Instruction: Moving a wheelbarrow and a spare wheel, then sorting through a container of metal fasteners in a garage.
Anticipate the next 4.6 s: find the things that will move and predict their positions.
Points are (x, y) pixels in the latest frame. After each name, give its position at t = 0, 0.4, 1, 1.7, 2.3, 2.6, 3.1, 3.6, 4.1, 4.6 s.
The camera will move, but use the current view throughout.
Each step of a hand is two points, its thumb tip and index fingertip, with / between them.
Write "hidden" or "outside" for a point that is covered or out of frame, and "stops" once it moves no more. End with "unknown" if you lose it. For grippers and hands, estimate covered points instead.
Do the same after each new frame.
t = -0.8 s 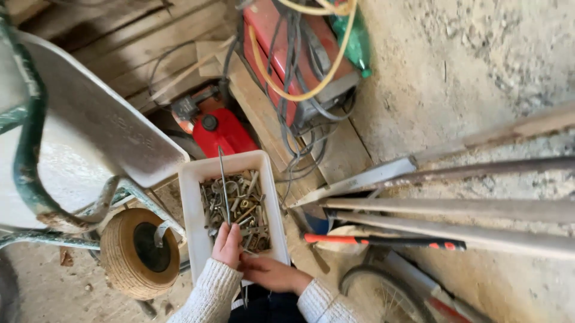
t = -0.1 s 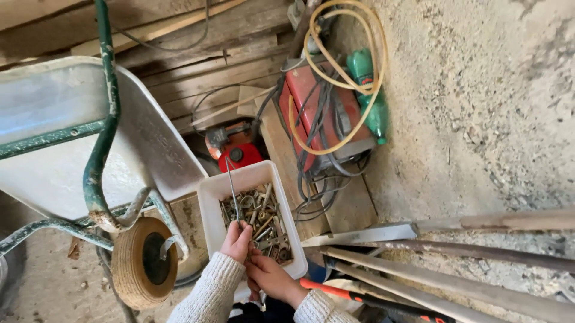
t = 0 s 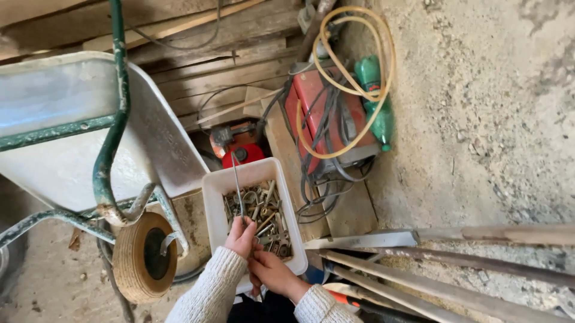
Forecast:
white plastic tub of metal fasteners with wire handle: (252, 221) (252, 211) (216, 251) outside outside outside outside (28, 258) (33, 238) (30, 262)
left hand: (254, 223)/(251, 227) (269, 215)/(263, 217) (239, 248)/(239, 253) outside outside outside outside (34, 269)/(21, 275) (42, 259)/(27, 263) (34, 280)/(21, 285)
right hand: (246, 260)/(249, 273) (259, 252)/(261, 260) (235, 300)/(228, 285) outside outside outside outside (14, 305)/(1, 309) (8, 276)/outside (37, 269)/(30, 269)

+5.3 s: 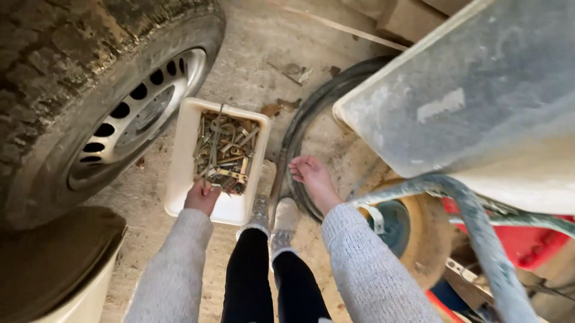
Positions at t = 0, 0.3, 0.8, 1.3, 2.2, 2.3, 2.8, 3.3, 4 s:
white plastic tub of metal fasteners with wire handle: (220, 160) (215, 152) (211, 154) (209, 149) (209, 153) (209, 156) (222, 151) (267, 98) (306, 50)
left hand: (220, 188)/(206, 192) (218, 190)/(208, 198) (199, 197)/(201, 213) (202, 195)/(201, 211) (190, 188)/(200, 201) (194, 189)/(201, 199) (212, 164)/(210, 171) (250, 109)/(248, 116) (300, 84)/(290, 84)
right hand: (300, 160)/(294, 161) (291, 131)/(287, 130) (287, 97)/(291, 87) (283, 96)/(295, 81) (236, 170)/(232, 158) (233, 164)/(228, 157) (274, 194)/(268, 192) (300, 197)/(290, 192) (298, 192)/(287, 184)

